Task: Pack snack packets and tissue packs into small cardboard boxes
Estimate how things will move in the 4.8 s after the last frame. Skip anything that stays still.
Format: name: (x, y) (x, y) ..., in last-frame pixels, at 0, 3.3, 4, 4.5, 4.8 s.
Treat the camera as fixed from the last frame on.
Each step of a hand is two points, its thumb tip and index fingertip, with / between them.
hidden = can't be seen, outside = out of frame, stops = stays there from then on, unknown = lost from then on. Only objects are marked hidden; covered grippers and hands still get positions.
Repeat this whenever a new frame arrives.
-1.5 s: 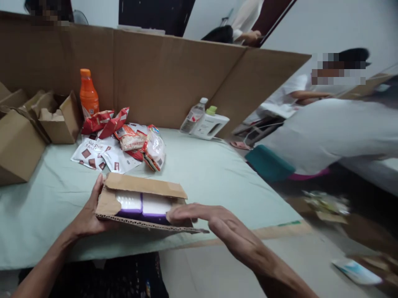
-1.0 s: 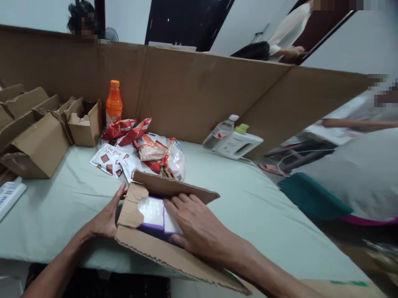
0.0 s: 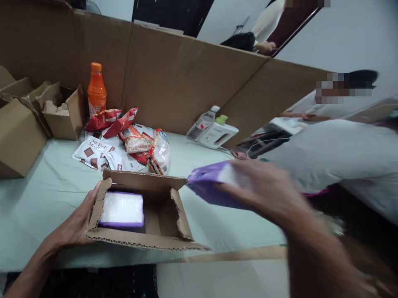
small cardboard box with taped flaps: (142, 212) (35, 148) stops
purple tissue pack: (215, 184) hidden (176, 158) (175, 164) (141, 178)
purple tissue pack: (123, 210) hidden (165, 186) (167, 184) (132, 208)
left hand: (102, 237)/(101, 181) (121, 206)/(120, 184) (162, 208)/(154, 172) (162, 200)/(164, 177) (116, 219)/(122, 204)

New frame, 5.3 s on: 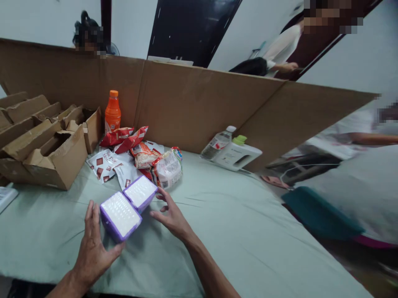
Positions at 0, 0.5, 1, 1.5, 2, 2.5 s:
purple tissue pack: (120, 217) (108, 186) (114, 181) (112, 177) (111, 182) (109, 182)
left hand: (118, 236)/(97, 206) (96, 197)/(102, 190) (102, 199)/(101, 179) (105, 198)/(101, 180) (107, 194)/(102, 183) (59, 164)/(64, 157)
right hand: (149, 211)/(154, 187) (141, 209)/(142, 199) (141, 205)/(144, 200) (140, 201)/(143, 197) (142, 234)/(143, 221) (128, 233)/(125, 223)

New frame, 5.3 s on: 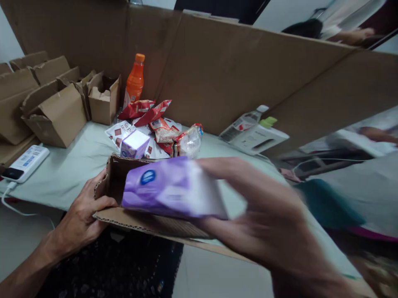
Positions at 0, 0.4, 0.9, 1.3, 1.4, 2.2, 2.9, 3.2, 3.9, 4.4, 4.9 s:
small cardboard box with taped flaps: (149, 207) (146, 204) (143, 203) (139, 192) (133, 192) (144, 191) (143, 190) (149, 193) (149, 183) (145, 184) (149, 185)
purple tissue pack: (171, 189) (118, 186) (126, 184) (126, 184) (126, 184) (126, 184) (126, 184) (126, 184) (126, 184) (126, 184) hidden
purple tissue pack: (135, 145) (135, 145) (131, 150) (178, 159) (201, 164) (169, 166) (157, 179) (160, 184) (163, 176) (163, 176) hidden
left hand: (107, 207)/(119, 207) (102, 208)/(115, 198) (100, 210)/(113, 187) (103, 203)/(113, 189) (104, 205)/(114, 189) (101, 205)/(113, 192) (102, 203)/(114, 191) (100, 206)/(117, 188) (110, 196)/(121, 186) (116, 187)/(116, 160) (116, 181)/(129, 167)
right hand: (180, 209)/(179, 191) (118, 199)/(120, 184) (141, 150)/(124, 138) unknown

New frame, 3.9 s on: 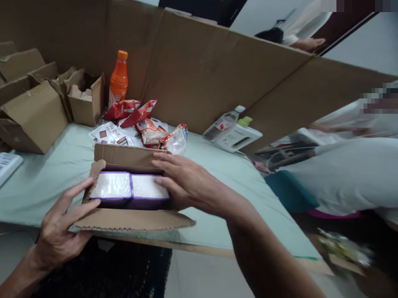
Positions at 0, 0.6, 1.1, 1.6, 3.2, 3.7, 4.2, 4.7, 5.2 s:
small cardboard box with taped flaps: (136, 192) (131, 194) (135, 194) (136, 200) (254, 159) stops
small cardboard box with torn flaps: (86, 99) (86, 99) (86, 99) (86, 99) (86, 99) (91, 103) (111, 134) (141, 183) (132, 184)
left hand: (91, 212)/(102, 201) (97, 202)/(96, 172) (98, 193)/(112, 177) (105, 200)/(119, 182) (90, 156)/(90, 144) (99, 96)/(95, 91) unknown
right hand: (156, 181)/(148, 172) (171, 186)/(158, 186) (157, 226)/(144, 183) (167, 233)/(145, 193) unknown

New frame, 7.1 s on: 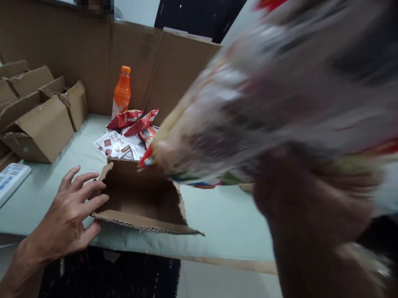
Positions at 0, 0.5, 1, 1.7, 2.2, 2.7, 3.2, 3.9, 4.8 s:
small cardboard box with torn flaps: (142, 199) (140, 199) (140, 192) (156, 192) (165, 180) (161, 186) (161, 182) (161, 183) (180, 190)
clear snack bag with red trim: (267, 103) (127, 196) (135, 199) (145, 198) (145, 198) (145, 198) (145, 198) hidden hidden
left hand: (95, 212)/(108, 204) (95, 208)/(104, 208) (94, 205)/(106, 207) (95, 204)/(110, 199) (103, 203)/(101, 173) (106, 199)/(108, 171) (113, 202)/(123, 188) (110, 199)/(115, 172) unknown
right hand: (248, 144)/(253, 140) (146, 202)/(141, 205) (163, 205)/(154, 200) (220, 196)/(212, 188) (187, 215)/(176, 210) (175, 175)/(168, 168) (173, 170)/(167, 169) (183, 220)/(164, 203) (167, 232)/(153, 194)

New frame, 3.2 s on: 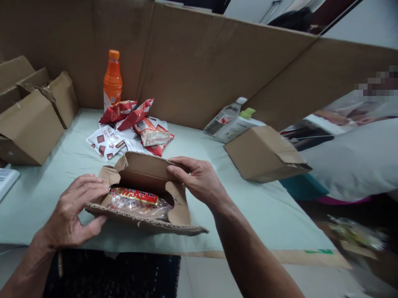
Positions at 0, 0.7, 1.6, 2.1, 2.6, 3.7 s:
small cardboard box with torn flaps: (144, 196) (143, 201) (173, 197) (342, 210) (319, 201) (319, 201)
open brown cardboard box: (29, 130) (29, 130) (29, 130) (29, 130) (29, 130) (138, 200)
left hand: (104, 207)/(114, 192) (101, 204)/(102, 176) unknown
right hand: (168, 166)/(163, 166) (180, 224)/(159, 204) (164, 233)/(148, 194) (330, 224)/(341, 206) (241, 208)/(243, 189) (165, 223)/(168, 187)

